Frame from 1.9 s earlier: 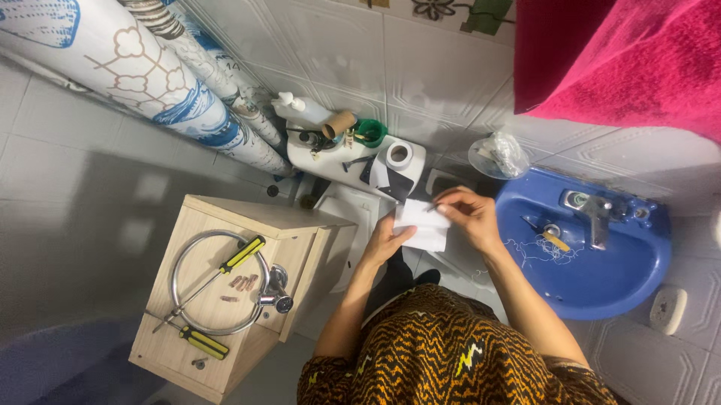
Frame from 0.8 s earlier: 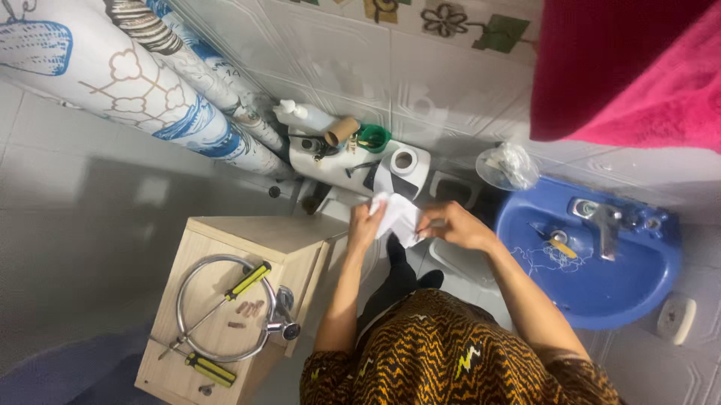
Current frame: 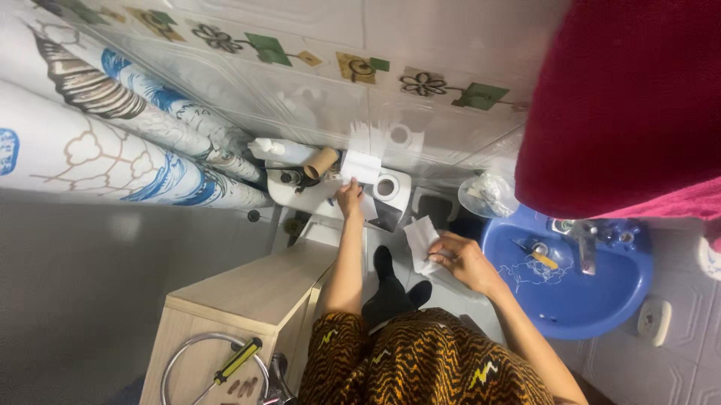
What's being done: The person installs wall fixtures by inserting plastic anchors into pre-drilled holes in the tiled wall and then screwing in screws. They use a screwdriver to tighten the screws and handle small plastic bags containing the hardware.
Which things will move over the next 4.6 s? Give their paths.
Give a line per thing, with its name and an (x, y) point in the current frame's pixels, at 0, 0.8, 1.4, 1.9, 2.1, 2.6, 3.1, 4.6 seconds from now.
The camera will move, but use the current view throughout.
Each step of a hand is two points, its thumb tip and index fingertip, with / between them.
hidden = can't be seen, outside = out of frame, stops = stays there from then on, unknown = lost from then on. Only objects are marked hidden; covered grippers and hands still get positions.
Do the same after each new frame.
white toilet paper piece: (422, 244) (410, 271) outside outside outside outside outside (390, 354)
gray plastic wall anchor: (429, 258) (418, 285) outside outside outside outside outside hidden
left hand: (354, 167)/(356, 176) (415, 298)/(412, 289) outside/(383, 396) outside outside outside outside (379, 338)/(378, 337)
right hand: (431, 259)/(430, 252) (424, 287)/(420, 283) outside outside outside outside outside (429, 306)/(428, 304)

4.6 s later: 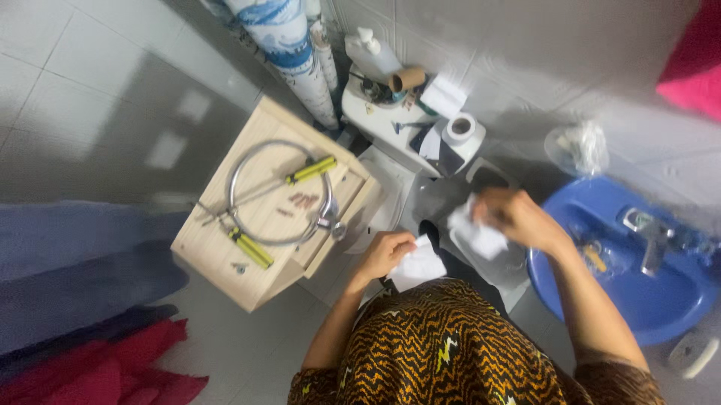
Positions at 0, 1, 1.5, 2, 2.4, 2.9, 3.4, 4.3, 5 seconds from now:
white toilet paper piece: (417, 264) (427, 209) (427, 273) (367, 337) (353, 359) (338, 374) (334, 352) outside outside
gray plastic wall anchor: hidden (441, 211) (433, 285) (381, 347) (364, 352) (343, 358) (335, 336) outside outside
white toilet paper scrap: (477, 231) (455, 99) (455, 99) (455, 99) (455, 99) (455, 99) (455, 99) hidden hidden
left hand: (412, 246)/(410, 246) (416, 200)/(412, 202) (418, 287)/(415, 269) (371, 337)/(363, 331) (342, 360)/(333, 356) (332, 363)/(325, 354) (333, 350)/(321, 342) outside outside
right hand: (480, 220)/(480, 218) (446, 211)/(443, 205) (436, 279)/(435, 275) (388, 348)/(384, 338) (359, 353)/(356, 343) (347, 359)/(346, 351) (340, 339)/(338, 330) outside outside

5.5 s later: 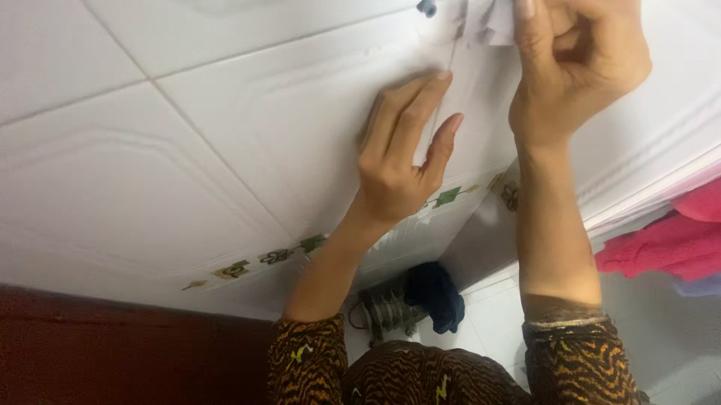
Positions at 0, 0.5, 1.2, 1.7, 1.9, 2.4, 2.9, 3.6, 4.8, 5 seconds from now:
white toilet paper piece: (496, 20) hidden hidden (495, 16) (489, 25) (490, 3) (488, 5) (485, 7) (480, 4) (486, 9)
gray plastic wall anchor: (488, 99) (496, 11) hidden hidden hidden outside outside (501, 38) (493, 8) outside
left hand: (460, 110)/(446, 74) (451, 53)/(460, 20) (474, 21)/(484, 1) (482, 6)/outside (463, 14)/outside (473, 12)/outside (473, 14)/outside (486, 29)/(474, 9) (488, 30)/(483, 0) (480, 22)/outside
right hand: outside (498, 34)/(513, 27) (522, 18)/(514, 14) (524, 8)/(519, 5) (517, 11)/(513, 8) (529, 10)/(536, 2) (526, 30)/(527, 17) (518, 53)/(529, 39) (521, 21)/(525, 14) outside/(528, 1)

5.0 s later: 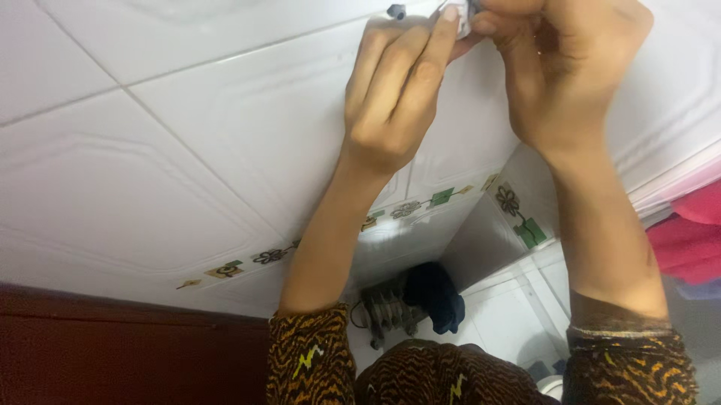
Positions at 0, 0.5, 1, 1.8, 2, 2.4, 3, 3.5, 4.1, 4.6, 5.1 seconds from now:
white toilet paper piece: (457, 17) (460, 11) (466, 1) outside outside hidden hidden hidden outside stops
gray plastic wall anchor: (477, 7) (501, 15) (496, 16) (472, 2) (468, 3) outside outside outside (487, 6) (487, 9) (487, 2)
left hand: (454, 29)/(451, 6) (435, 36)/(448, 3) (444, 22)/(449, 7) (445, 30)/(453, 5) (444, 25)/outside (448, 14)/outside (449, 19)/outside (451, 16)/outside (456, 7)/outside (458, 14)/outside (456, 12)/outside
right hand: outside/(499, 8) (527, 19)/(514, 18) (511, 11)/(514, 8) (479, 18)/(488, 16) (482, 25)/(488, 28) (480, 16)/(490, 25) (480, 3)/(475, 16) (476, 14)/(489, 11) (497, 17)/(514, 19) (498, 28)/(503, 23) (502, 18)/(500, 18)

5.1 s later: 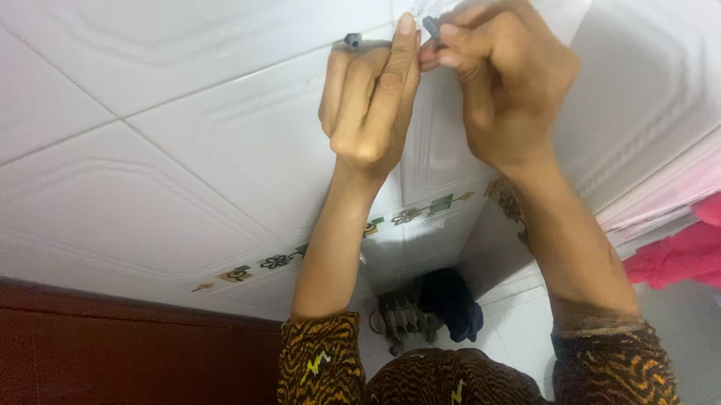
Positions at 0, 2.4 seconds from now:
left hand: (415, 35)/(406, 15) (401, 40)/(404, 23)
right hand: (448, 41)/(447, 41) (466, 25)/(442, 39)

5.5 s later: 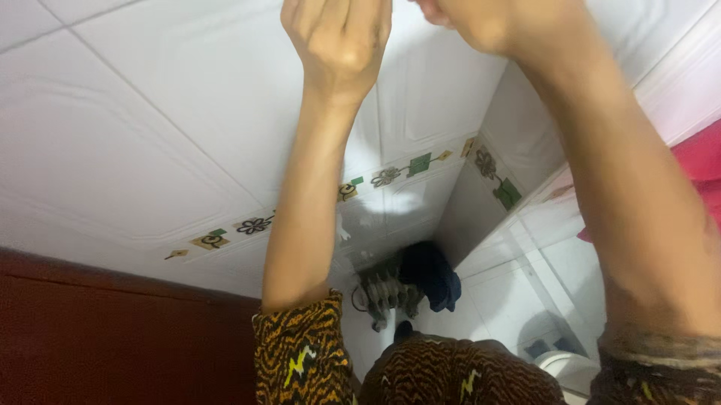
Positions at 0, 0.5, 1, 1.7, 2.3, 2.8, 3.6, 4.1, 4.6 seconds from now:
left hand: outside/(372, 6) outside outside outside outside outside outside outside outside

